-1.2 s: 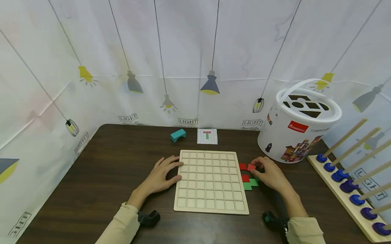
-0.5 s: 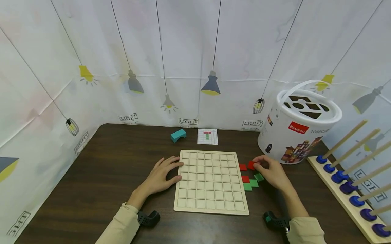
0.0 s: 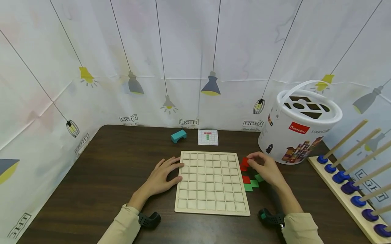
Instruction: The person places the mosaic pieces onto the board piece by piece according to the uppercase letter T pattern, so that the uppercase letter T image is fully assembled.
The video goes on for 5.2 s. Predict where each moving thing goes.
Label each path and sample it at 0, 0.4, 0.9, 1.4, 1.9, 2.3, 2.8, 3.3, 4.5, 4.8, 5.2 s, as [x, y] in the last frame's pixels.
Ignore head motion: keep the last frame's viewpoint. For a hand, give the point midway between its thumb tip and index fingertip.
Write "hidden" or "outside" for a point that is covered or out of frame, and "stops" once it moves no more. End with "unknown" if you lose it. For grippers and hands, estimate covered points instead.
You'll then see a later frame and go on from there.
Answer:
red square tile: [246, 161] [238, 160] [229, 159] [221, 157] [213, 158] [205, 159] [201, 161] stops
right hand: [252, 158] [245, 157] [236, 155] [228, 153] [221, 154] [214, 155] [210, 157] [209, 159] [232, 159] [240, 161] [249, 165]

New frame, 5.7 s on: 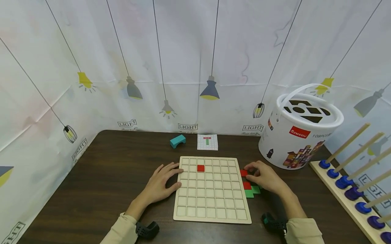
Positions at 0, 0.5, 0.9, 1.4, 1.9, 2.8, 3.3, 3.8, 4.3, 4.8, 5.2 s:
red square tile: [244, 173] [245, 171] [242, 169] [235, 164] [226, 163] [212, 166] [208, 168] stops
right hand: [250, 171] [252, 168] [249, 164] [242, 161] [234, 160] [221, 163] [217, 164] [216, 165] [216, 164] [225, 161] [237, 167]

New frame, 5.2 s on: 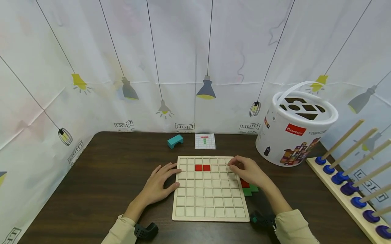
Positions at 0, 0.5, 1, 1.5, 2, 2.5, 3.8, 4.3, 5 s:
red square tile: [245, 184] [245, 184] [244, 182] [244, 183] [245, 182] [244, 179] [225, 169] [219, 168] [215, 168]
right hand: [234, 165] [245, 174] [246, 177] [248, 181] [248, 179] [246, 175] [232, 165] [226, 165] [223, 164]

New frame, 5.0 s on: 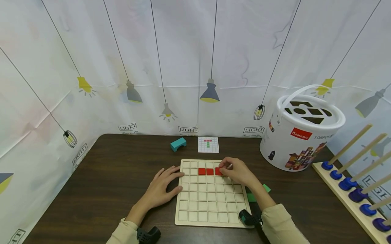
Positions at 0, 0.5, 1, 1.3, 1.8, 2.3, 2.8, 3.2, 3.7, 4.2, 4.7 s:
right hand: [226, 167] [225, 168] [225, 168] [226, 166] [232, 166] [245, 169] [259, 175] [268, 183] [269, 187] [269, 187] [272, 184]

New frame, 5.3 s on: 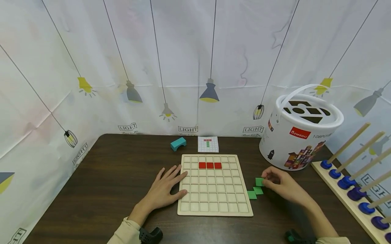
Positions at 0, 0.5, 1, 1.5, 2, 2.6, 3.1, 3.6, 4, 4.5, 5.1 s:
green square tile: [260, 182] [253, 179] [245, 178] [234, 174] [225, 173] [218, 171] [213, 172] stops
right hand: [266, 177] [259, 175] [251, 174] [241, 170] [233, 170] [227, 168] [221, 167] stops

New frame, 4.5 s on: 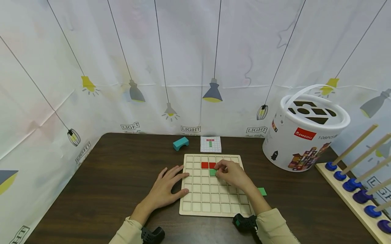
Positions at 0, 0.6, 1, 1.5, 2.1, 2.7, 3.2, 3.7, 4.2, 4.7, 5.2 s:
green square tile: [262, 192] hidden hidden hidden hidden [263, 193] [262, 187] [255, 182] [248, 180] [244, 178] [241, 178]
right hand: [222, 170] [224, 168] [235, 168] [246, 175] [259, 184] [263, 191] [263, 185] [256, 179] [250, 177] [246, 177] [244, 176]

